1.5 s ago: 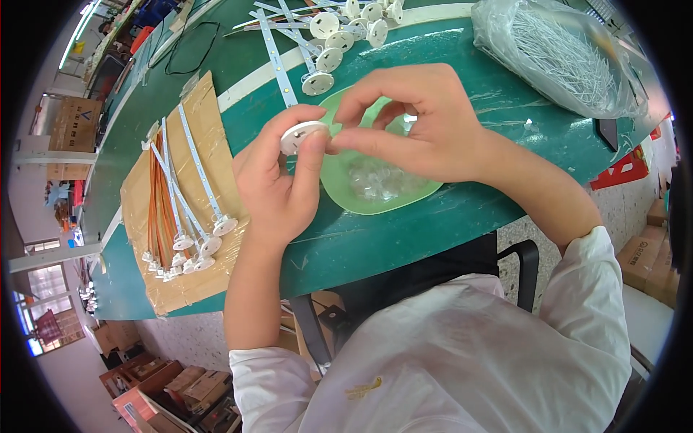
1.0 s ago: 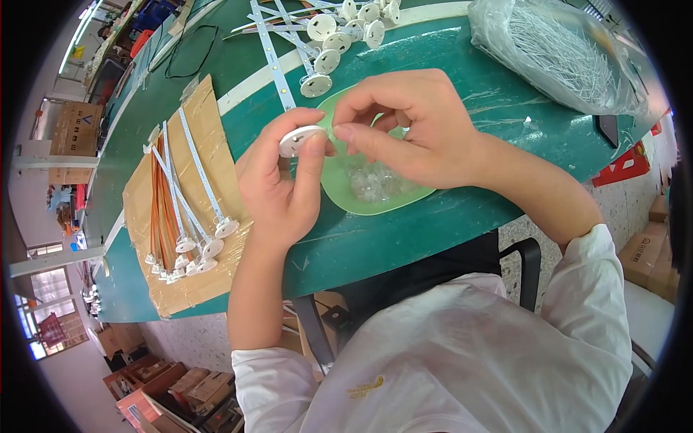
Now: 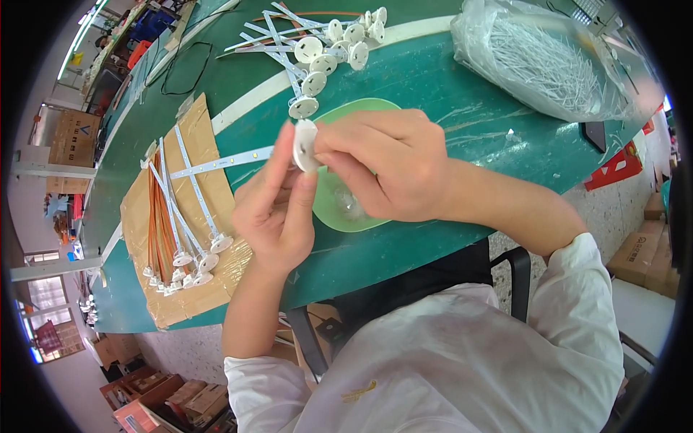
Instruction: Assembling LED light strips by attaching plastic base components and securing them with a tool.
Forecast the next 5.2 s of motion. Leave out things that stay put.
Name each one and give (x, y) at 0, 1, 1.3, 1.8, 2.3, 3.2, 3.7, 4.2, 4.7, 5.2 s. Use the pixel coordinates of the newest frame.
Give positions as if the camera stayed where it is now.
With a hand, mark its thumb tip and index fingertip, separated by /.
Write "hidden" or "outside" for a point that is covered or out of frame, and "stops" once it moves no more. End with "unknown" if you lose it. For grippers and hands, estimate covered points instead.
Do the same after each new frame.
LED strip with round white base: (247, 158) (252, 150) (249, 148) (253, 151) (251, 147) (255, 160) (240, 161) (232, 152) (241, 149) (248, 110)
left hand: (310, 171)/(283, 121) (321, 174)/(305, 131) (318, 174)/(305, 128) (325, 172)/(313, 128) (316, 173)/(303, 126) (323, 180)/(304, 136) (309, 201)/(284, 139) (285, 194)/(259, 137) (292, 186)/(273, 133) (294, 167)/(277, 122)

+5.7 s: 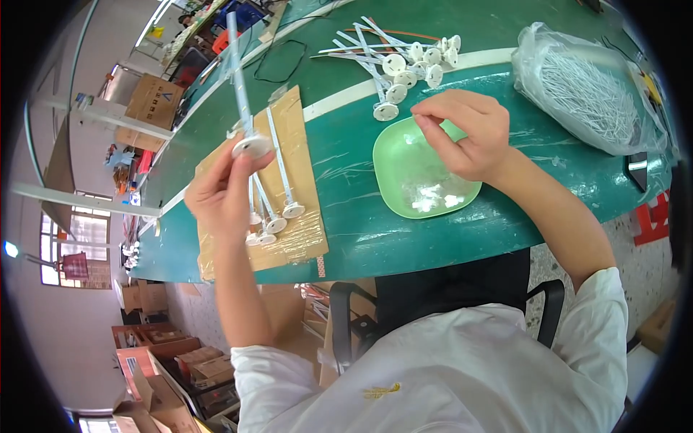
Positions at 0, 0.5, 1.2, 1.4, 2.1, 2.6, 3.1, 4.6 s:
LED strip with round white base: (240, 92) (228, 174) (226, 185) stops
LED strip with round white base: hidden hidden (358, 54) (355, 60) (365, 49) (359, 89) (399, 95) (353, 104)
left hand: (240, 157)/(236, 133) (241, 215)/(235, 204) (380, 122)/(374, 133) (379, 121)/(373, 132) (392, 151)/(398, 118) (403, 169)/(401, 146) (388, 149)/(400, 128) (397, 140)/(399, 127)
right hand: (429, 117)/(424, 113) (418, 108)/(411, 105) (410, 49)/(411, 46) (419, 58)/(419, 50) (418, 110)/(417, 96) (418, 150)/(416, 140) (414, 148)/(410, 139) (442, 175)/(430, 170)

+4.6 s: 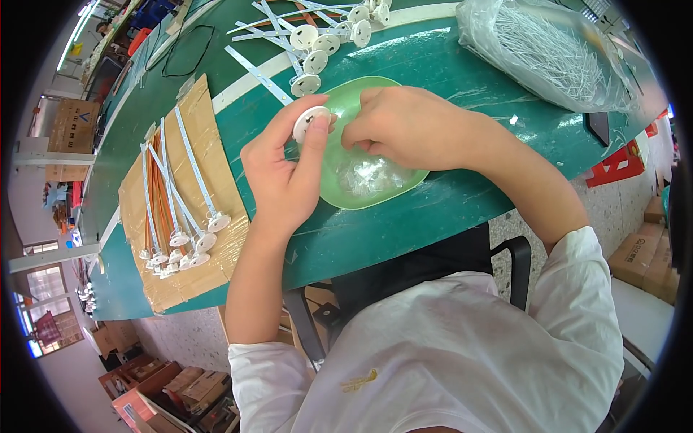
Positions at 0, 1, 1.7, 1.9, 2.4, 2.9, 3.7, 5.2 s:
LED strip with round white base: (267, 83) (263, 82) (261, 78) (264, 73) (271, 69) (262, 70) (260, 69) (241, 133)
small clear plastic tab: hidden hidden (333, 112) (334, 114) (332, 110) (328, 121) (327, 120) (334, 128)
left hand: (324, 119)/(326, 102) (320, 118)/(320, 100) (326, 121)/(323, 102) (329, 125)/(327, 107) (337, 131)/(323, 104) (321, 132)/(300, 105) (320, 129)/(299, 103) (326, 144)/(302, 85)
right hand: (383, 150)/(369, 146) (383, 175)/(366, 163) (353, 118)/(347, 112) (353, 116)/(346, 110) (349, 109)/(344, 100) (347, 128)/(337, 118) (345, 122)/(340, 118) (348, 126)/(348, 119)

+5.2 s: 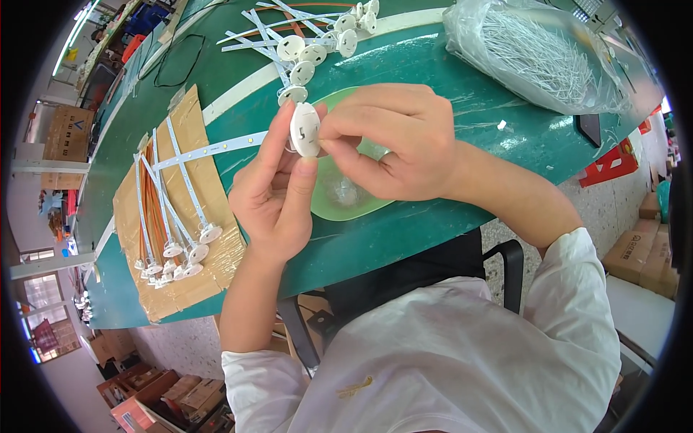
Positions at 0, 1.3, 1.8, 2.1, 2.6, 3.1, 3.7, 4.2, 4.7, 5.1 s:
LED strip with round white base: (230, 145) (128, 135) (145, 205) stops
LED strip with round white base: hidden hidden hidden hidden (240, 49) (227, 62) (172, 123) (224, 58) (203, 69) (211, 81)
left hand: (312, 156)/(286, 98) (144, 182)/(147, 162) (182, 181)/(174, 170) (265, 94)/(262, 96) (288, 103)/(283, 80) (298, 106)/(300, 81) (325, 130)/(283, 60) (331, 140)/(322, 89) (304, 123)/(297, 92) (291, 116)/(288, 98)
right hand: (332, 138)/(331, 132) (351, 128)/(338, 118) (334, 138)/(329, 135) (328, 88)/(313, 85) (309, 18)/(313, 13) (314, 55)/(303, 47) (334, 107)/(298, 101) (340, 132)/(318, 119) (340, 130)/(331, 98) (366, 170)/(358, 164)

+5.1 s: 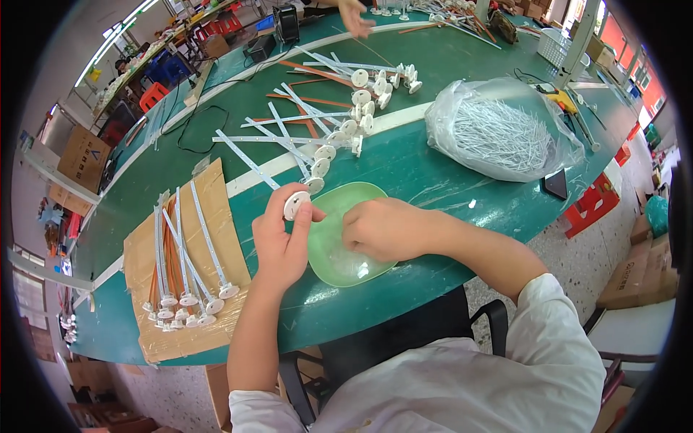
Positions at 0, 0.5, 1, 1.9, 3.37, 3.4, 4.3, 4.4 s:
LED strip with round white base: (256, 169) (267, 166) (275, 176) (272, 216) (197, 160) (180, 171) (152, 274) (152, 274)
LED strip with round white base: (269, 140) (269, 140) (269, 140) (269, 140) (269, 140) (269, 140) (271, 99) (285, 61)
left hand: (309, 203)/(306, 188) (321, 214)/(303, 186) (318, 217)/(294, 190) (317, 222)/(307, 170) (270, 226)/(268, 194) (237, 232)/(236, 204) (248, 243)/(237, 222) (286, 228)/(276, 204)
right hand: (363, 248)/(357, 243) (345, 207)/(340, 194) (337, 215)/(333, 200) (348, 218)/(346, 213) (351, 209)/(338, 201) (354, 208)/(339, 199) (320, 126)/(324, 122) (321, 119)/(321, 116)

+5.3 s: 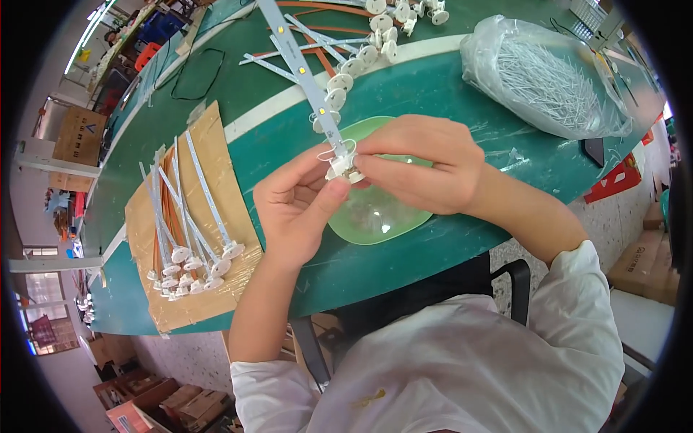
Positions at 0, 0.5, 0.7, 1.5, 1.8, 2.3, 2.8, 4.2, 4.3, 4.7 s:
LED strip with round white base: (306, 81) (313, 98) (307, 103) (304, 98) (317, 100) (280, 125) (288, 105) (280, 116) (297, 107) (257, 106)
left hand: (343, 183)/(342, 141) (343, 198)/(337, 150) (344, 195)/(338, 145) (331, 177)/(331, 144) (326, 175)/(329, 145) (316, 187)/(326, 165) (312, 174)/(310, 153) (297, 171)/(295, 160) (269, 153)/(262, 136) (329, 160)/(325, 124)
right hand: (373, 168)/(369, 160) (374, 178)/(367, 171) (377, 174)/(369, 170) (368, 165)/(360, 153) (367, 171)/(359, 161) (376, 184)/(358, 182) (370, 164)/(358, 148) (366, 178)/(358, 167) (367, 168)/(360, 157) (368, 160)/(357, 148)

